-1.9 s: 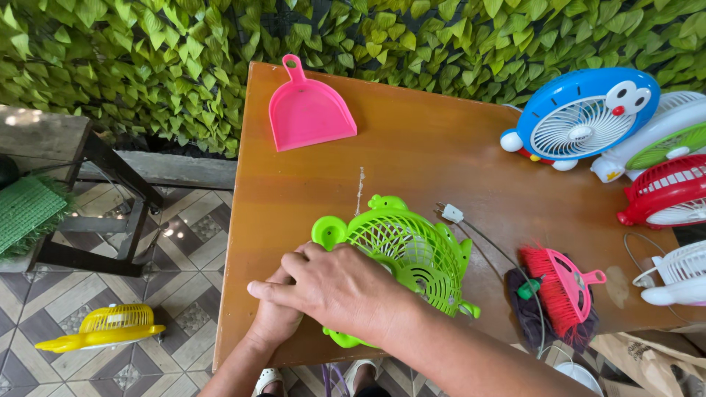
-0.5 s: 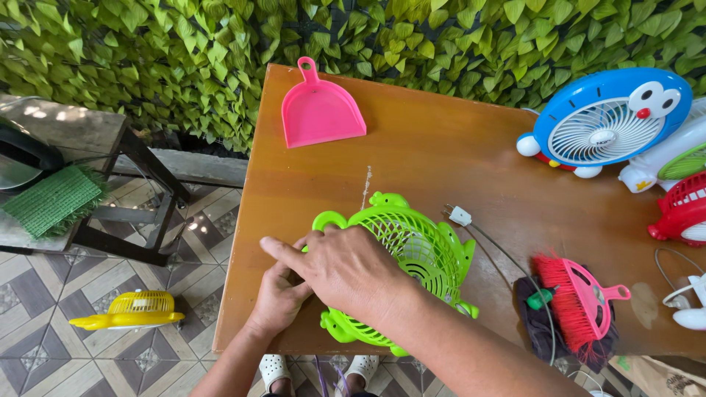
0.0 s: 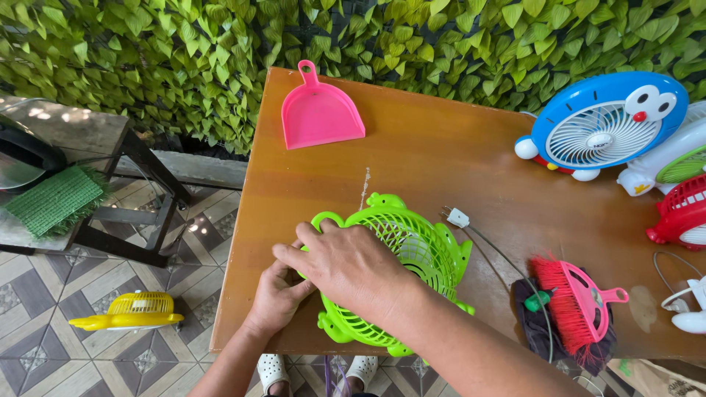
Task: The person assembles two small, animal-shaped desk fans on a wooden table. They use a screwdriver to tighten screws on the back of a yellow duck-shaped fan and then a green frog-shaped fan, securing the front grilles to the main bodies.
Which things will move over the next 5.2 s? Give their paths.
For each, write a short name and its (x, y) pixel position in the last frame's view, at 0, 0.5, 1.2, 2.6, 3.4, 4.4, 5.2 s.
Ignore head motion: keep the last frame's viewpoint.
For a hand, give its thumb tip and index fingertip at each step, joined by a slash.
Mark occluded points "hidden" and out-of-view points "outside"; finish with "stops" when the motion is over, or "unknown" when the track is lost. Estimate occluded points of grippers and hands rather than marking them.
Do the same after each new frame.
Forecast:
green frog-shaped desk fan: (388, 273) (382, 277) (379, 274) (374, 266) (371, 264) (371, 264) (377, 261)
left hand: (320, 279)/(311, 241) (320, 280)/(310, 238) (319, 280)/(310, 237) (314, 270)/(306, 236) (314, 269)/(306, 235) (313, 270)/(305, 235) (314, 222)/(310, 221)
right hand: (311, 268)/(294, 245) (335, 235)/(342, 231) (332, 224)/(340, 220) (309, 193)/(298, 176) (307, 195)/(299, 175) (303, 193)/(300, 180) (377, 182)/(377, 172)

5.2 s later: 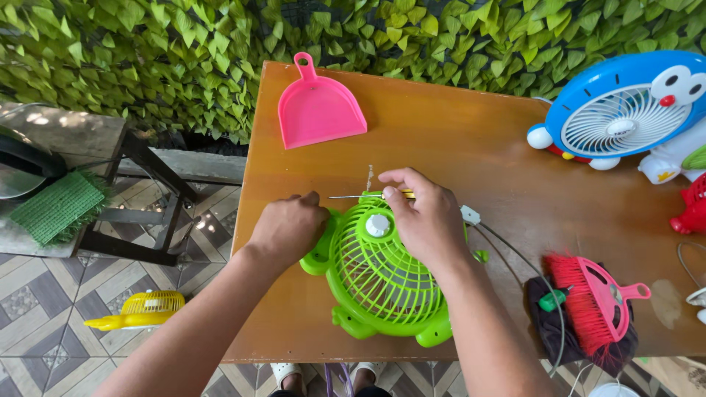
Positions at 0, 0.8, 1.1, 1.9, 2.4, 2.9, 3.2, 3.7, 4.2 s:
green frog-shaped desk fan: (388, 270) (404, 264) (404, 264) (398, 269) (401, 268) (403, 259) stops
yellow-handled screwdriver: (384, 195) (408, 179) (418, 183) (394, 192) (397, 192) (402, 185) stops
left hand: (321, 227)/(317, 226) (318, 151)/(315, 150) (309, 104)/(312, 106) (308, 246)/(305, 248) (319, 267)/(311, 261) (311, 123)/(307, 129) (296, 129)/(299, 133) (303, 158)/(300, 152) (304, 118)/(300, 117)
right hand: (387, 187)/(386, 176) (416, 175)/(421, 158) (423, 180)/(428, 165) (401, 188)/(406, 171) (401, 189)/(408, 171) (409, 183)/(417, 165) (411, 185)/(416, 168) (413, 183)/(419, 167) (408, 185)/(412, 167)

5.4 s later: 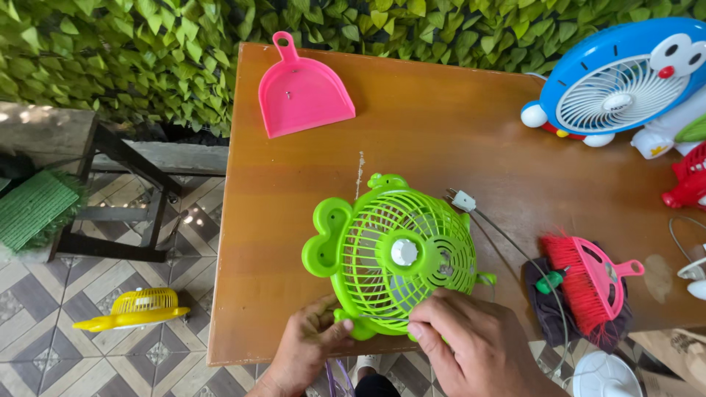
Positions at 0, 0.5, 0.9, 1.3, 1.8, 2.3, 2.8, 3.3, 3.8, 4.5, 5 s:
green frog-shaped desk fan: (399, 256) (392, 252) (387, 252) (380, 252) (381, 253) (381, 252) (381, 250) (378, 250) (380, 254) (385, 252) (384, 247)
yellow-handled screwdriver: (404, 322) (370, 322) (350, 317) (338, 313) (339, 315) hidden hidden hidden hidden hidden hidden
left hand: (348, 324)/(349, 296) (336, 313)/(326, 284) (330, 309)/(323, 281) (325, 309)/(321, 280) (328, 310)/(321, 279) (328, 307)/(325, 279) (330, 306)/(323, 279) (326, 307)/(322, 285) (329, 306)/(323, 281) (333, 306)/(326, 281) (331, 305)/(328, 284)
right hand: (411, 325)/(419, 320) (378, 334)/(385, 331) (354, 323)/(364, 318) (345, 315)/(354, 313) (346, 313)/(357, 312) (329, 324)/(333, 301) (330, 327)/(309, 307) (310, 330)/(269, 316) (313, 322)/(274, 293) (327, 331)/(274, 308) (327, 321)/(269, 299)

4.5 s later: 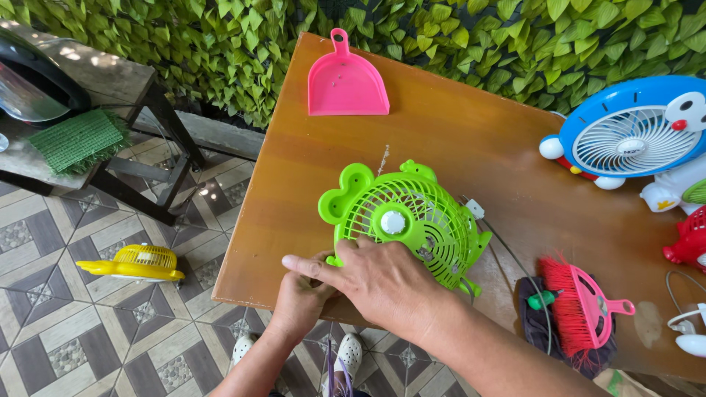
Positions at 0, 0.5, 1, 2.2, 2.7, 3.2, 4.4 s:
left hand: (339, 278)/(335, 256) (336, 279)/(336, 261) (337, 276)/(336, 260) (340, 274)/(338, 256) (339, 272)/(338, 254) (338, 273)/(335, 247) (377, 310)/(374, 315)
right hand: (337, 286)/(295, 252) (340, 275)/(295, 240) (336, 271)/(296, 231) (339, 282)/(316, 243) (350, 274)/(320, 243) (357, 270)/(355, 258) (416, 343)/(413, 330)

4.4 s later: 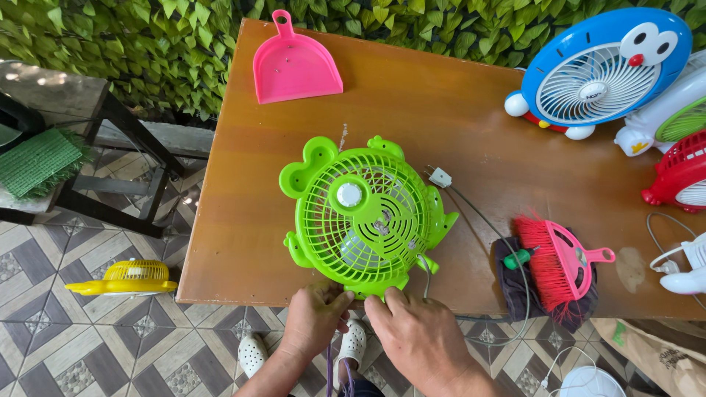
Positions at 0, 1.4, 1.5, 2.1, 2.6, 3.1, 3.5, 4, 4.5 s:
left hand: (351, 293)/(350, 298) (369, 334)/(382, 305) (369, 329)/(378, 311) (372, 324)/(375, 311) (374, 318)/(380, 306) (375, 323)/(383, 310) (375, 324)/(385, 306) (373, 323)/(387, 303) (373, 328)/(380, 313)
right hand: (385, 320)/(380, 307) (372, 325)/(315, 316) (372, 327)/(320, 310) (382, 331)/(383, 321) (382, 327)/(387, 315) (388, 335)/(379, 314) (387, 333)/(387, 320) stops

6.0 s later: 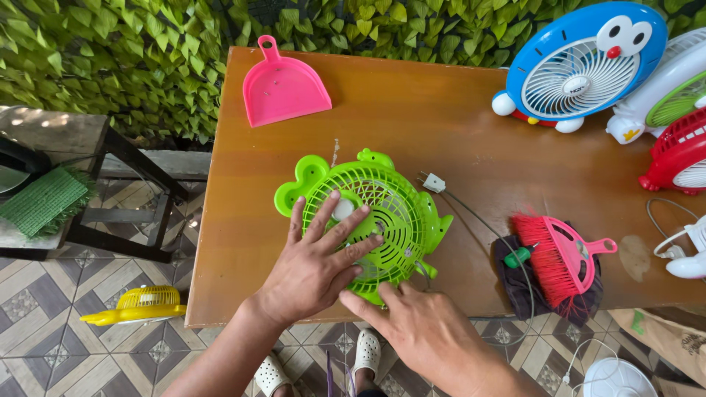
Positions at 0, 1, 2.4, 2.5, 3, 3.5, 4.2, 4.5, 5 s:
left hand: (354, 274)/(371, 242) (360, 277)/(381, 239) (370, 285)/(380, 236) (370, 285)/(380, 236) (368, 284)/(377, 239) (407, 332)/(415, 315) (410, 328)/(413, 318) (407, 320)/(414, 304) (409, 331)/(419, 315)
right hand: (385, 319)/(348, 286) (391, 318)/(332, 287) (422, 317)/(431, 313) (423, 317)/(429, 312) (401, 314)/(372, 289) (403, 329)/(399, 278) (424, 326)/(419, 308) (416, 323)/(420, 309) (414, 332)/(412, 316)

